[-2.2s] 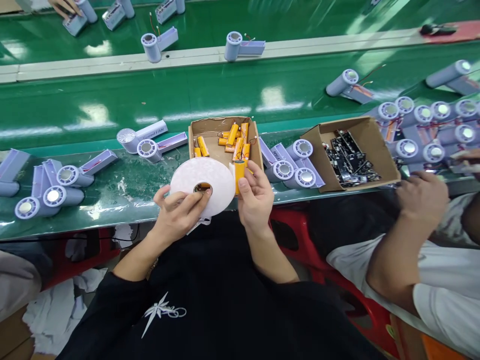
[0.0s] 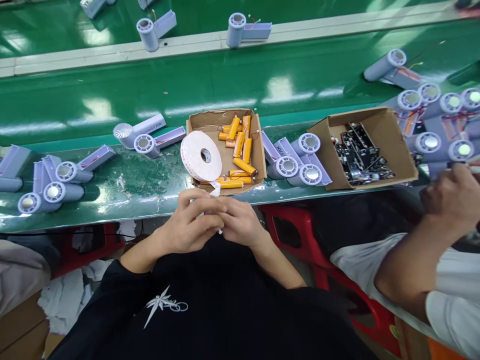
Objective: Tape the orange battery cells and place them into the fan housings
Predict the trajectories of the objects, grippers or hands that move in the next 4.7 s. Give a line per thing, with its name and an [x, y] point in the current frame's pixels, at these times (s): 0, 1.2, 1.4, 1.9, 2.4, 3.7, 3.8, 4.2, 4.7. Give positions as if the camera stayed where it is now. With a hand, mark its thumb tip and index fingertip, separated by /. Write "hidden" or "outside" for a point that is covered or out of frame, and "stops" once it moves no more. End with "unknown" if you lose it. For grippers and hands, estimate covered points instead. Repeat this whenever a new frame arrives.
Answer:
white tape roll: [202, 156] [202, 156] [202, 156] [202, 156] [202, 156] [200, 164] [200, 160] [193, 157] [190, 159]
orange battery cell: hidden [259, 86] [224, 73] [211, 80] [215, 83] [226, 95] stops
lavender fan housing: [157, 141] [181, 95] [186, 94] [195, 96] [206, 99] [216, 91] stops
left hand: [217, 223]/[223, 227] [170, 91]/[178, 96] [178, 97]/[183, 101] [189, 103]/[192, 100] [203, 107]/[202, 106] [208, 168]/[214, 150] [200, 180]/[204, 164] [194, 184]/[197, 167] [186, 186]/[194, 168]
right hand: [214, 214]/[200, 211] [253, 88]/[265, 62] [217, 77]/[221, 57] [205, 79]/[205, 67] [208, 83]/[209, 74] [232, 134]/[234, 142] [222, 169]/[236, 176] [208, 213]/[217, 218] [217, 167]/[214, 153]

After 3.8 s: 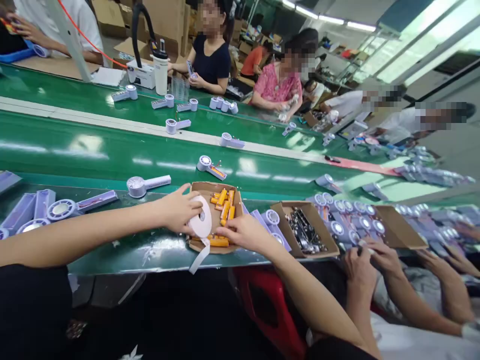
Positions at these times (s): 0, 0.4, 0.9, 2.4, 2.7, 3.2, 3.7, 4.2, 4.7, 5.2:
white tape roll: [200, 217] [195, 214] [192, 215] [195, 236] [192, 268] [145, 227] stops
orange battery cell: hidden hidden hidden [234, 228] [278, 210] [251, 214] [230, 220] [229, 221] [227, 223] [233, 181]
lavender fan housing: [147, 185] [147, 185] [147, 185] [147, 185] [147, 185] [147, 185] [145, 162] [150, 161] [194, 166] [201, 164]
left hand: [195, 235]/[200, 220] [190, 238]/[194, 222] [183, 239]/[192, 223] [190, 254]/[203, 246] [183, 280]/[191, 263] [149, 202]/[148, 189] [144, 164]/[142, 158] [148, 168]/[145, 160] [185, 169]/[188, 167] [193, 168]/[191, 168]
right hand: [216, 228]/[225, 236] [199, 271]/[206, 278] [210, 225]/[208, 212] [225, 238]/[219, 220] [263, 215]/[260, 202] [244, 219]/[253, 204] [223, 224]/[226, 209] [224, 227]/[226, 212] [222, 230]/[225, 215] [226, 188]/[231, 172]

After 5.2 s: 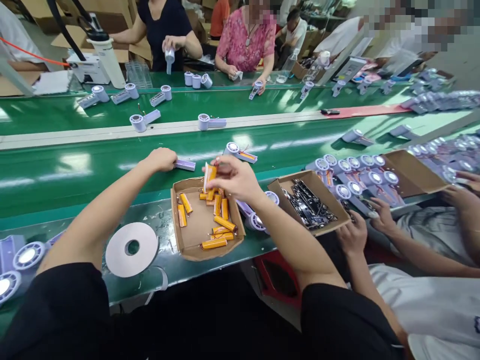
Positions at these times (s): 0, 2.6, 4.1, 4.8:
white tape roll: [132, 248] [128, 250] [143, 237] [151, 252]
orange battery cell: [210, 177] [218, 189] stops
orange battery cell: hidden hidden [186, 205] [186, 221]
lavender fan housing: [178, 163] [208, 189] stops
left hand: [174, 168]/[173, 167] [135, 274]/[136, 254] [152, 259]/[144, 243] [146, 274]/[155, 259]
right hand: [204, 188]/[207, 166] [170, 300]/[161, 276] [191, 206]/[181, 201] [179, 234]/[179, 218]

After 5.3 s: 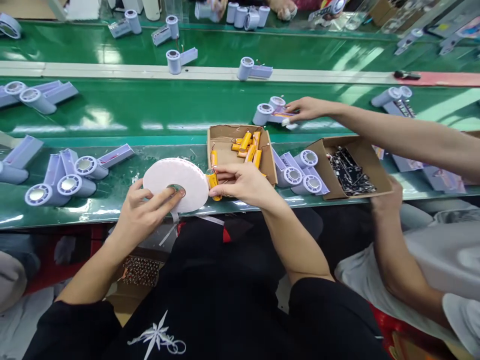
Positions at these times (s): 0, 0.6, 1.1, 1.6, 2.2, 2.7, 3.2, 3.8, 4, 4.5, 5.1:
white tape roll: [175, 186] [175, 194] [173, 194] [173, 194] [173, 194] [173, 194] [173, 194] [173, 194] [173, 194] [167, 193] [187, 192]
orange battery cell: [214, 186] [283, 134] [247, 170] [233, 137] [188, 112] [188, 120] [202, 113] [210, 116] stops
lavender fan housing: [103, 163] [103, 163] [125, 151] [173, 118] [177, 120] [179, 117] [188, 117] [195, 119] [190, 112] [218, 110] [218, 110]
left hand: [165, 203]/[185, 193] [173, 220]/[184, 199] [124, 156]/[132, 158] [171, 124]/[172, 123] [178, 112]/[180, 111] [183, 109]/[184, 110] [191, 111]/[192, 110] [198, 108]/[201, 105] [193, 133]/[199, 114] [165, 216]/[174, 201] [182, 205]/[186, 200]
right hand: [207, 196]/[203, 171] [276, 137]/[279, 130] [242, 169]/[253, 158] [225, 142]/[232, 126] [184, 120]/[183, 111] [184, 123]/[185, 120] [195, 120]/[195, 116] [196, 122]/[198, 122] [209, 122]/[205, 123] [207, 220]/[203, 213] [194, 232]/[198, 216]

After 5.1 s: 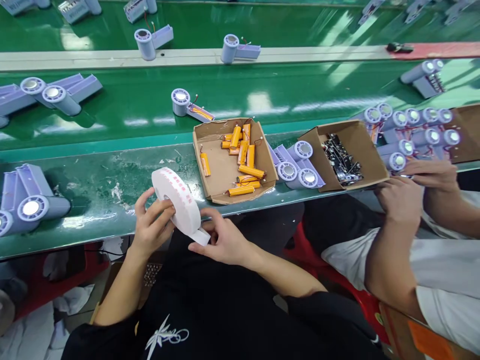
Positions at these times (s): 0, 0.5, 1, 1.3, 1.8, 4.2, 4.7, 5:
white tape roll: [175, 201] [161, 184] [165, 184] [166, 184] [167, 184] [146, 180] stops
orange battery cell: [205, 164] [205, 164] [212, 177] [216, 183] [224, 183] [256, 165] stops
left hand: [171, 215]/[174, 212] [166, 204]/[163, 191] [166, 205]/[167, 192] [165, 206]/[169, 191] [165, 204]/[170, 189] unknown
right hand: [187, 246]/[190, 226] [215, 160]/[211, 162] [210, 178]/[203, 158] [213, 185]/[212, 175] [220, 188]/[213, 180] [258, 161]/[259, 150] [256, 166]/[259, 152] [256, 166]/[259, 154]

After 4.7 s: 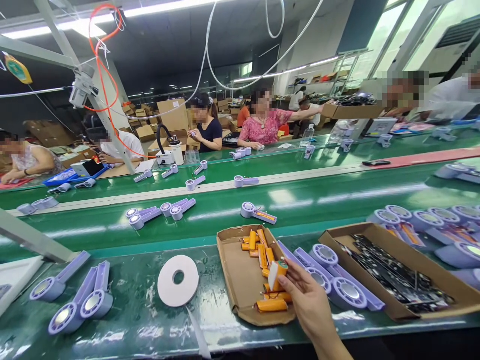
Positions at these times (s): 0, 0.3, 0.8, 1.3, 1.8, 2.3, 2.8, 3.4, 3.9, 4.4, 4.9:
orange battery cell: [277, 275] [276, 277] [271, 278] [267, 283] [269, 283] [265, 279] [267, 283] [219, 206] [219, 214] [222, 214] [225, 214]
pair of lavender fan housings: [143, 215] [143, 215] [151, 216] [143, 243] [135, 252] stops
lavender fan housing: [182, 208] [182, 208] [182, 208] [182, 208] [201, 208] [202, 209] [202, 210] [206, 212] [209, 213] [210, 215] [219, 211]
lavender fan housing: [173, 206] [173, 206] [173, 206] [173, 206] [197, 203] [195, 213] [193, 222] stops
right hand: [276, 275]/[277, 259] [276, 275]/[278, 262] [269, 279]/[272, 265] [267, 287]/[270, 271] [264, 288]/[262, 270] [260, 290]/[256, 269] [273, 287]/[274, 270] [220, 208]/[219, 201] [222, 216]/[219, 212] [219, 219]/[220, 218] [261, 338]/[251, 316]

